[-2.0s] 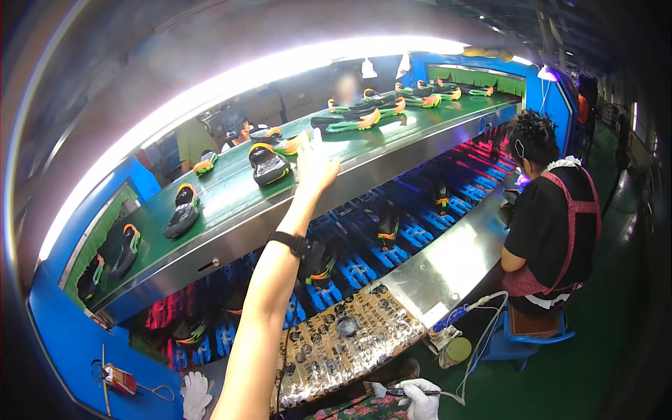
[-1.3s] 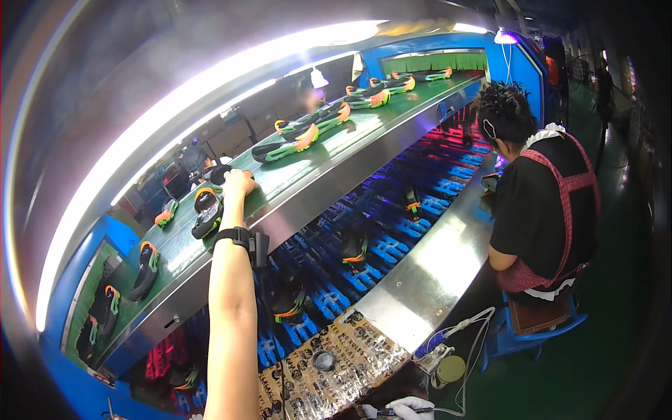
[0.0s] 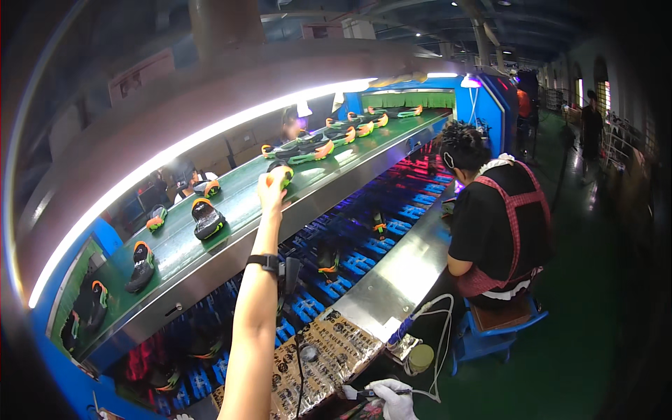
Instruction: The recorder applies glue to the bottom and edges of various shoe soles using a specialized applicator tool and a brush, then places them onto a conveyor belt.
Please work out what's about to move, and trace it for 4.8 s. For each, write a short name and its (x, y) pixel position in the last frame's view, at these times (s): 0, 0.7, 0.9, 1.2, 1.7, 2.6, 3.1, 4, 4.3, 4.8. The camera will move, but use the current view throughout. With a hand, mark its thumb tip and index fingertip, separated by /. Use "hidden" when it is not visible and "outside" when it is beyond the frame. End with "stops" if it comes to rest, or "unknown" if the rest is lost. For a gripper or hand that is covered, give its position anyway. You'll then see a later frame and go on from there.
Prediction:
black shoe sole with orange and green trim: (278, 174) (271, 365) (298, 410) outside outside (306, 418) (306, 419) outside outside outside
glue applicator brush with hose: (368, 393) (363, 390) (345, 391) (309, 408) (307, 410) (302, 410) (298, 403) (296, 418) (303, 415) outside
left hand: (287, 173)/(284, 175) (270, 385)/(288, 380) outside/(312, 416) outside (280, 411)/(314, 407) (272, 415)/(305, 405) (270, 417)/(308, 409) (280, 419)/(319, 407) (284, 419)/(321, 406) outside/(319, 411)
right hand: (378, 386)/(373, 385) (363, 389)/(359, 382) (348, 392)/(343, 384) (311, 413)/(309, 403) (313, 418)/(312, 408) (309, 417)/(309, 407) (306, 411)/(304, 401) outside outside/(298, 419) outside

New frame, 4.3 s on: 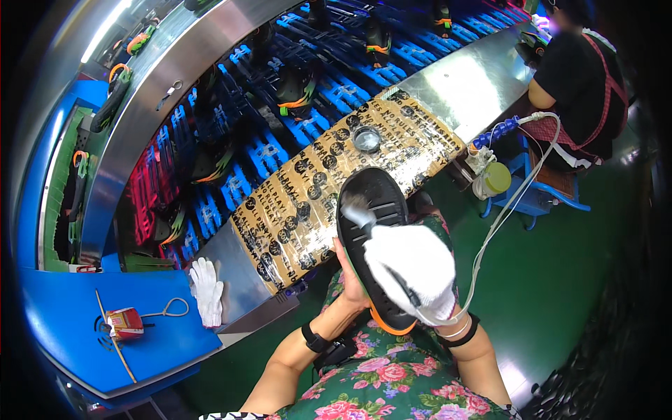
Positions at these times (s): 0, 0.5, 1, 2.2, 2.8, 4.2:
black shoe sole with orange and green trim: (375, 249) (359, 246) (350, 241) (329, 208) (314, 200) (311, 196)
glue applicator brush with hose: (379, 237) (362, 256) (364, 240) (358, 270) (366, 269) (373, 278)
left hand: (330, 242)/(377, 221) (318, 244)/(370, 228) (306, 240)/(358, 221) (292, 227)/(362, 215) (277, 219)/(348, 214) (276, 211)/(344, 199)
right hand: (380, 268)/(374, 247) (373, 274)/(370, 257) (374, 268)/(371, 248) (367, 290)/(362, 278) (374, 289)/(373, 278) (381, 294)/(381, 282)

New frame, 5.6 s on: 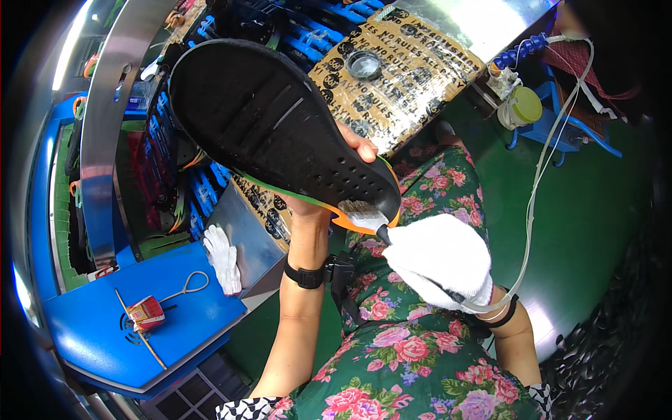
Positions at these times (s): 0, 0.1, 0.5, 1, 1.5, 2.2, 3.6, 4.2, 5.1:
black shoe sole with orange and green trim: (279, 129) (281, 129) (279, 133) (278, 134) (277, 134) (265, 145) (292, 132) (295, 133) (356, 128)
glue applicator brush with hose: (387, 238) (383, 241) (392, 242) (380, 250) (374, 258) (395, 243) (392, 248) (397, 250) (402, 233)
left hand: (266, 162)/(343, 139) (266, 162)/(345, 140) (275, 165)/(343, 140) (274, 165)/(342, 135) (247, 167)/(343, 134) (266, 171)/(337, 141) (267, 160)/(360, 145) (280, 160)/(362, 147) (265, 129)/(381, 117)
right hand: (403, 263)/(392, 250) (401, 268)/(391, 257) (408, 262)/(406, 252) (399, 282)/(379, 272) (400, 292)/(374, 276) (407, 284)/(390, 266) (407, 266)/(399, 255) (409, 277)/(400, 270) (415, 261)/(404, 254)

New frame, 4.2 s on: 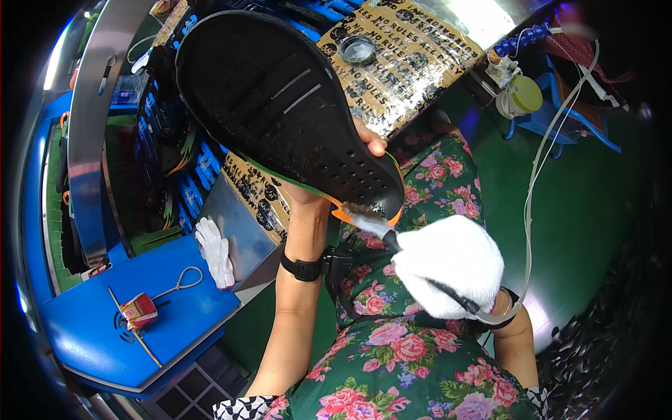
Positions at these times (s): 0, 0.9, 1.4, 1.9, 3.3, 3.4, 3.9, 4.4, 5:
black shoe sole with orange and green trim: (284, 118) (350, 113) (395, 146) (400, 168) (365, 148) (367, 154) (370, 153) (347, 151) (308, 135)
glue applicator brush with hose: (394, 243) (398, 224) (381, 262) (383, 234) (407, 192) (400, 189) (355, 180) (372, 161) (359, 197)
left hand: (268, 147)/(356, 132) (253, 115)/(377, 102) (332, 100)/(392, 113) (383, 113)/(411, 146) (312, 172)/(398, 136) (315, 162)/(398, 134) (347, 177)/(392, 157) (315, 165)/(388, 132) (280, 155)/(351, 105)
right hand: (406, 271)/(397, 264) (413, 254)/(402, 246) (403, 273)/(392, 263) (401, 260)/(388, 254) (422, 221)/(420, 204) (415, 219)/(409, 201) (376, 217)/(366, 177) (388, 207)/(376, 188) (375, 232)/(369, 220)

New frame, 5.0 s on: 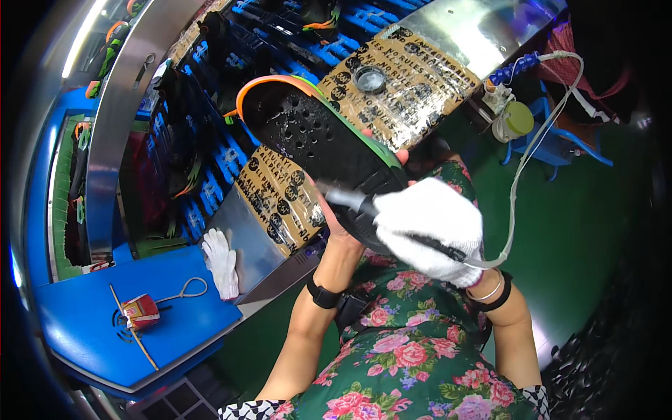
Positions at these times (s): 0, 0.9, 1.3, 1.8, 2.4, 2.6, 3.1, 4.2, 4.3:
black shoe sole with orange and green trim: (326, 155) (316, 159) (324, 150) (362, 153) (396, 165) (397, 180) (404, 199) (365, 179) (366, 183)
glue applicator brush with hose: (372, 208) (367, 259) (377, 246) (378, 234) (368, 280) (381, 254) (384, 264) (399, 198) (408, 181)
left hand: (298, 172)/(364, 131) (285, 166)/(352, 128) (283, 174)/(359, 132) (296, 170)/(376, 145) (327, 182)/(378, 171) (336, 181)/(384, 178) (356, 194)/(390, 199) (316, 178)/(376, 169) (318, 183)/(378, 173)
right hand: (385, 240)/(381, 227) (386, 268)/(377, 256) (392, 270)/(384, 255) (393, 261)/(380, 250) (389, 295)/(374, 288) (396, 289)/(385, 282) (398, 287)/(383, 277) (407, 213)/(403, 199) (412, 196)/(408, 181)

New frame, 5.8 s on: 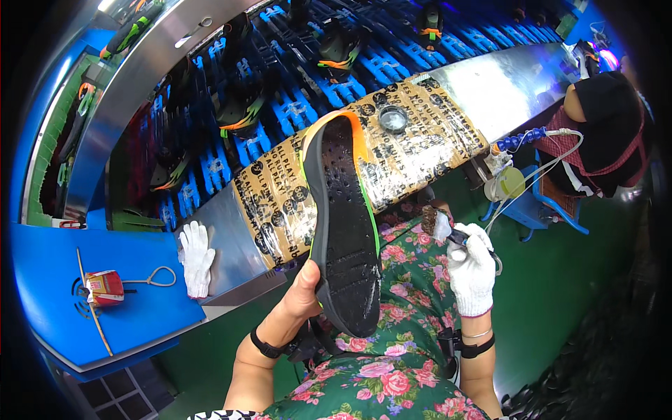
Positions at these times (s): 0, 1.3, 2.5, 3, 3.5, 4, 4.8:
black shoe sole with orange and green trim: (343, 224) (368, 241) (347, 231) (277, 206) (262, 213) (276, 158) hidden
glue applicator brush with hose: (458, 237) (419, 224) (376, 241) (380, 215) (404, 194) (453, 163) (497, 138)
left hand: (304, 268)/(353, 231) (350, 303)/(364, 236) (315, 266)/(364, 232) (249, 219)/(289, 204) (255, 256)/(232, 236) (364, 51)/(346, 27) outside
right hand: (471, 240)/(468, 224) (425, 237)/(430, 224) (392, 243)/(392, 230) (394, 210)/(389, 201) (413, 187)/(409, 180) (461, 164)/(459, 154) (503, 141)/(496, 132)

